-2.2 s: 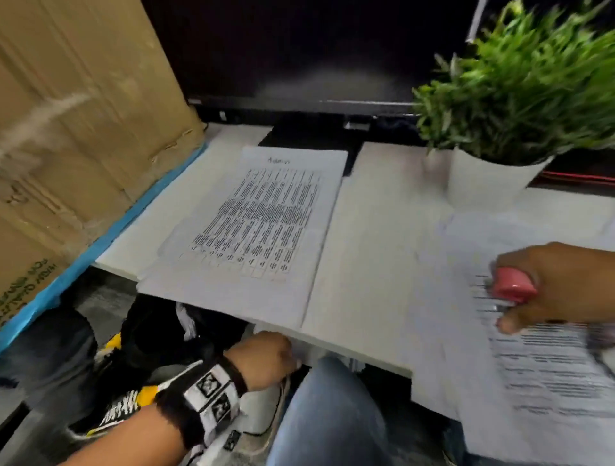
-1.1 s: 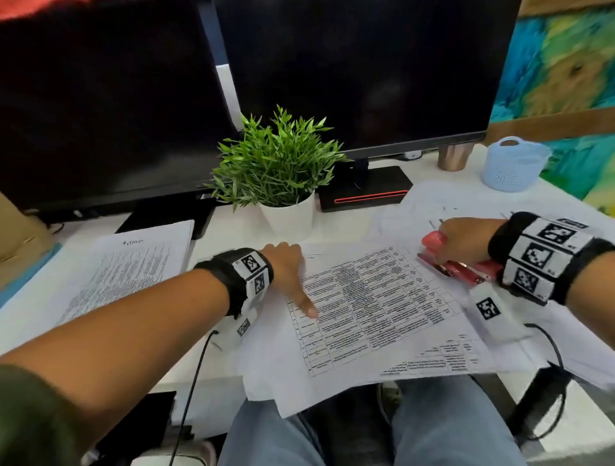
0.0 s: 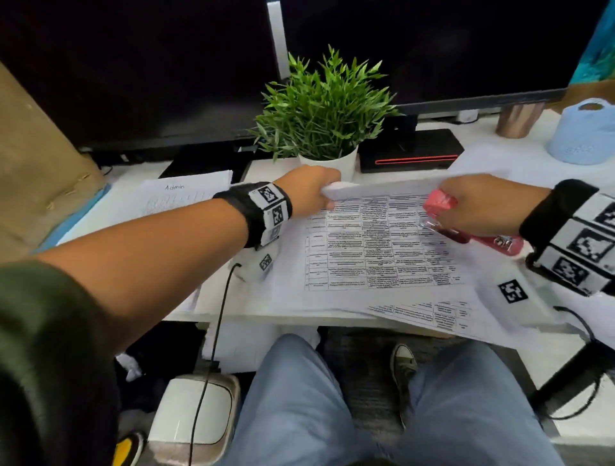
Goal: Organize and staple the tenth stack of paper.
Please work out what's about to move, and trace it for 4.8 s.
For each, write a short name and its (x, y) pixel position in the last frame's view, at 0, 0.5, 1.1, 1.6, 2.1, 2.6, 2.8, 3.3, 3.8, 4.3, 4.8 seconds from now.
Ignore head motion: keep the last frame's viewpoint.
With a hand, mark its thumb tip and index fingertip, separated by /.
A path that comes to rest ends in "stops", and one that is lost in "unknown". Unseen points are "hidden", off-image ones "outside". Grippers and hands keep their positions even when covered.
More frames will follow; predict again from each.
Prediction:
pink stapler: (466, 223) (379, 281) (342, 263) (360, 257) (352, 274) (362, 261) (364, 256) (323, 255) (293, 252) (283, 256) (285, 264)
stack of papers printed with tables: (384, 245) (378, 224) (376, 275) (401, 275) (405, 291) (397, 287) (396, 286) (369, 304) (367, 298) (361, 301) (361, 301)
left hand: (333, 203)/(330, 196) (316, 199)/(318, 186) (329, 304)/(310, 246) (322, 269)/(330, 229) (301, 296)/(306, 242) (325, 326)/(324, 269) (309, 338)/(327, 284) (287, 283)/(290, 281) (299, 293)/(278, 233) (301, 294)/(288, 237) (303, 293)/(286, 236)
right hand: (428, 208)/(449, 218) (346, 283)/(352, 277) (335, 278)/(326, 267) (346, 273)/(346, 261) (328, 278)/(343, 270) (327, 250)/(341, 259) (329, 249)/(346, 249) (317, 273)/(309, 255) (290, 267)/(285, 247) (285, 272)/(275, 258) (279, 276)/(273, 259)

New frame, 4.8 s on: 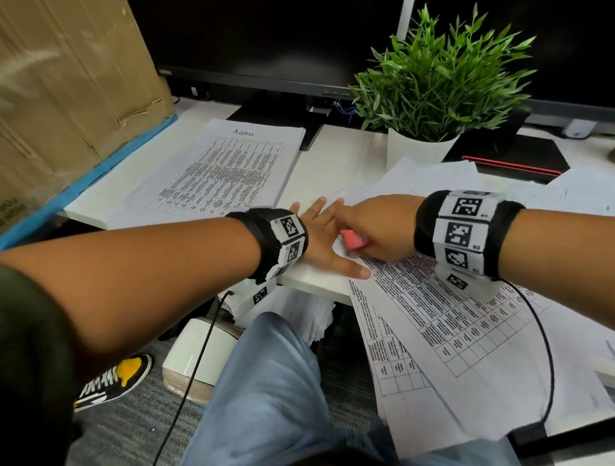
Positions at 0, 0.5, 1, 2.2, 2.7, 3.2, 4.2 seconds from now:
pink stapler: (355, 240) (377, 244) (378, 231) hidden hidden hidden hidden
white swing lid of small trash bin: (202, 352) (202, 352) (202, 352) (202, 352) hidden hidden (222, 350)
right hand: (346, 251)/(342, 233) (348, 253)/(346, 240) (345, 243)/(358, 244) unknown

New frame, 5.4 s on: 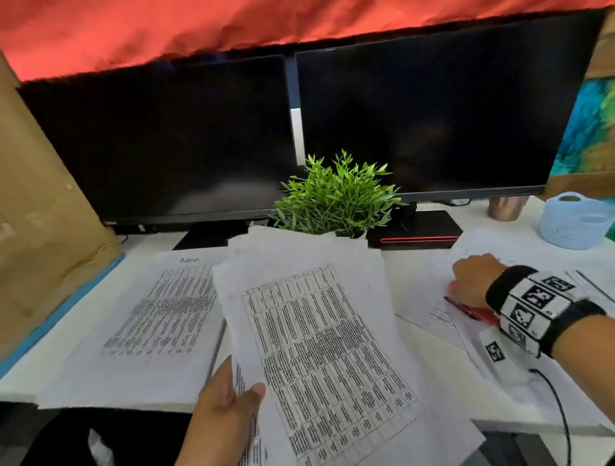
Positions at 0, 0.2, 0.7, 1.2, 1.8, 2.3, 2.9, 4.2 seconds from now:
pink stapler: (468, 303) (511, 296) stops
stack of papers printed with tables: (325, 356) (300, 328) (299, 212) (310, 234) (348, 252) (337, 267) (340, 275) (320, 230)
left hand: (264, 392)/(267, 352) (242, 364)/(236, 332) (260, 261)/(233, 229) (288, 255)/(267, 236) (280, 227)/(281, 225) (232, 281)/(224, 265) (253, 296)/(244, 279) (264, 231)/(254, 204)
right hand: (447, 277)/(458, 277) (365, 245)/(366, 261) (366, 162)/(371, 119) (354, 197)/(369, 154) (394, 171)/(384, 145) (431, 238)/(427, 224) (408, 253)/(410, 244) (373, 192)/(368, 170)

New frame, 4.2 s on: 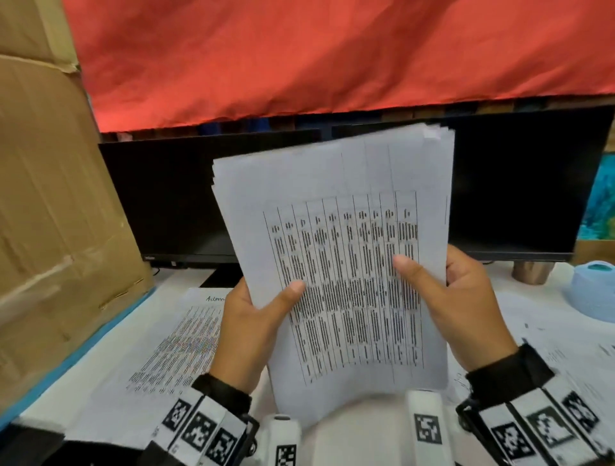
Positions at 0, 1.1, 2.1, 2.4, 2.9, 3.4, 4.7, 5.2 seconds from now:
pink stapler: (536, 383) (536, 383) (501, 370) (496, 360) (401, 242) (332, 276) hidden hidden
stack of papers printed with tables: (344, 283) (350, 307) (319, 385) (332, 402) (348, 419) (342, 440) hidden hidden
left hand: (299, 289)/(291, 262) (304, 270)/(312, 272) (269, 333)/(271, 346) (278, 356)/(283, 349) (300, 377)/(314, 378) (309, 390)/(305, 415) unknown
right hand: (401, 261)/(397, 241) (401, 224)/(464, 153) (491, 390)/(498, 361) (480, 350)/(492, 370) (432, 216)/(401, 206) (359, 236)/(333, 262) unknown

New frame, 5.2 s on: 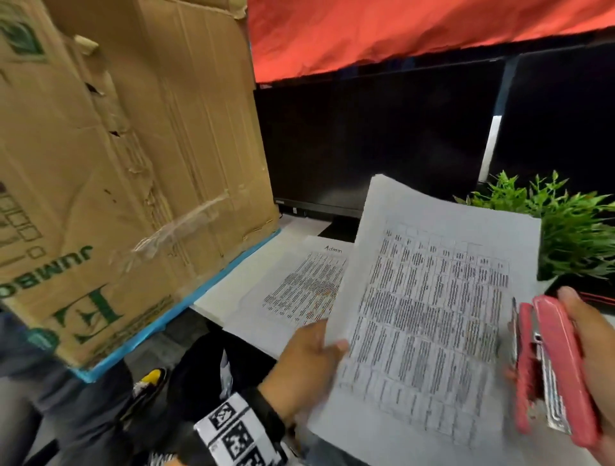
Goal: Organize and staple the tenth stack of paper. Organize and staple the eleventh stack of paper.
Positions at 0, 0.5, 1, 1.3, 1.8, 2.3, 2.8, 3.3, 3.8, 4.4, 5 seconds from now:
pink stapler: hidden hidden hidden outside outside outside outside outside (570, 415) (475, 391) (466, 390)

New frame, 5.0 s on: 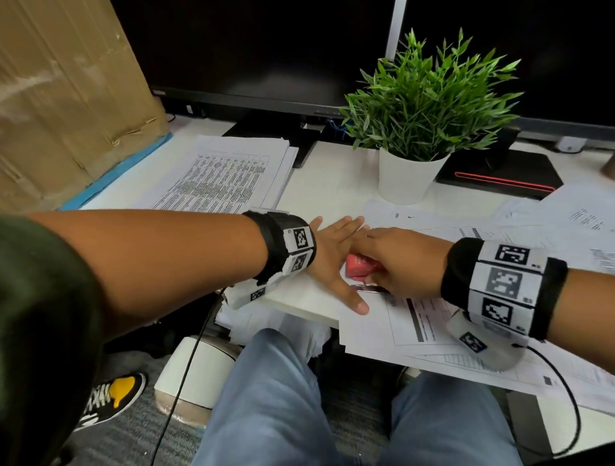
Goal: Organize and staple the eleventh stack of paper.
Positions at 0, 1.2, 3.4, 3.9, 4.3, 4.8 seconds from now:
left hand: (361, 309)/(369, 234) (364, 311)/(369, 246) unknown
right hand: (363, 271)/(343, 257) (343, 280)/(336, 252) unknown

